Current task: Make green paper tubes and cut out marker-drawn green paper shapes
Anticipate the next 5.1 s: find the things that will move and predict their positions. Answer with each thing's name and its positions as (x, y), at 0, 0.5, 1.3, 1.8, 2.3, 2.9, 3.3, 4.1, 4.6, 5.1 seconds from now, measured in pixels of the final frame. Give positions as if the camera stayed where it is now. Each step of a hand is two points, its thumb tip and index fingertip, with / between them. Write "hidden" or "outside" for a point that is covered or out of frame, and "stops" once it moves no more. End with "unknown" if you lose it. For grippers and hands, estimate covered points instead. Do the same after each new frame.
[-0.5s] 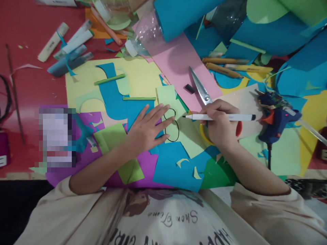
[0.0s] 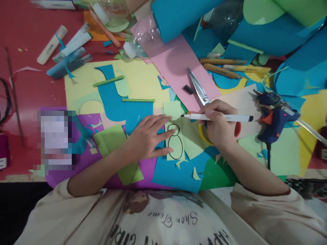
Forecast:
white marker with black tip: (217, 117) (211, 112) (194, 117) (193, 117) (191, 115) (194, 112) (197, 112) (204, 113) (205, 116) (203, 118)
left hand: (172, 150)/(175, 132) (166, 146)/(173, 133) (165, 150)/(175, 133) (166, 150)/(175, 133) (166, 148)/(177, 132) stops
right hand: (203, 109)/(202, 118) (191, 107)/(194, 114) (179, 115)/(189, 122) (178, 115)/(187, 122) (175, 112)/(182, 118) (181, 106)/(184, 113) (185, 105)/(187, 113) (191, 105)/(197, 114) (192, 109)/(199, 119) (189, 112)/(198, 121)

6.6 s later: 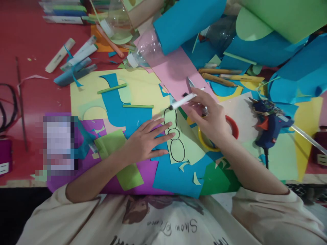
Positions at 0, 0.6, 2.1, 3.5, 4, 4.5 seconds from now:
white marker with black tip: (186, 99) (181, 80) stops
light green paper strip with bow drawing: (174, 135) (173, 133) (148, 112) (142, 121) stops
scissors with red and yellow handles: (210, 116) (210, 116) (208, 116) (213, 164) (203, 162) hidden
left hand: (167, 152)/(174, 135) (168, 153)/(173, 134) (164, 121)/(162, 137) (164, 124)/(160, 141) (162, 122)/(165, 138) (166, 123)/(165, 139)
right hand: (188, 109)/(186, 89) (189, 109)/(183, 108) (206, 130)/(212, 113) (235, 176)/(203, 176) (212, 174)/(185, 159) unknown

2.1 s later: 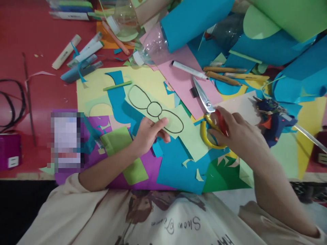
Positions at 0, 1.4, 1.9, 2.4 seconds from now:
light green paper strip with bow drawing: (154, 110) (148, 118) stops
scissors with red and yellow handles: (213, 114) (218, 159) (208, 157) hidden
right hand: (210, 128)/(216, 111) (239, 171)/(207, 172) (217, 169)/(189, 155) unknown

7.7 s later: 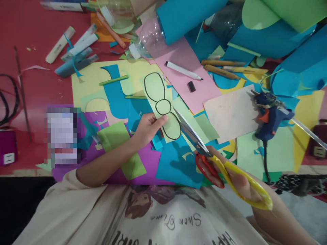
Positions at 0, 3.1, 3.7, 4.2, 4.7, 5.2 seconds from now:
light green paper strip with bow drawing: (163, 107) (169, 115) (169, 115) (169, 115) (169, 117) (168, 118)
scissors with red and yellow handles: (211, 156) (204, 149) (201, 149) (201, 148) (197, 148) hidden
left hand: (168, 117)/(167, 127) (169, 117)/(161, 132) (170, 119)/(162, 133) (177, 122)/(166, 140) (178, 128)/(171, 140) (180, 129)/(171, 138)
right hand: (245, 179)/(194, 157) (238, 162)/(186, 156) (234, 161)/(188, 157) (234, 159)/(204, 166) (227, 159)/(185, 155) unknown

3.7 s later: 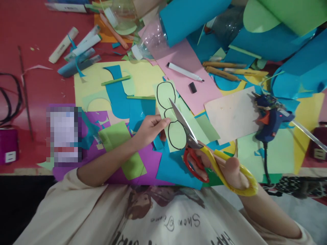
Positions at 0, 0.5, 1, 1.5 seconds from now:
left hand: (171, 120)/(163, 133) (178, 123)/(167, 141) (179, 129)/(172, 140) (181, 130)/(172, 138)
right hand: (235, 161)/(189, 158) (235, 160)/(205, 166) (229, 160)/(186, 156) unknown

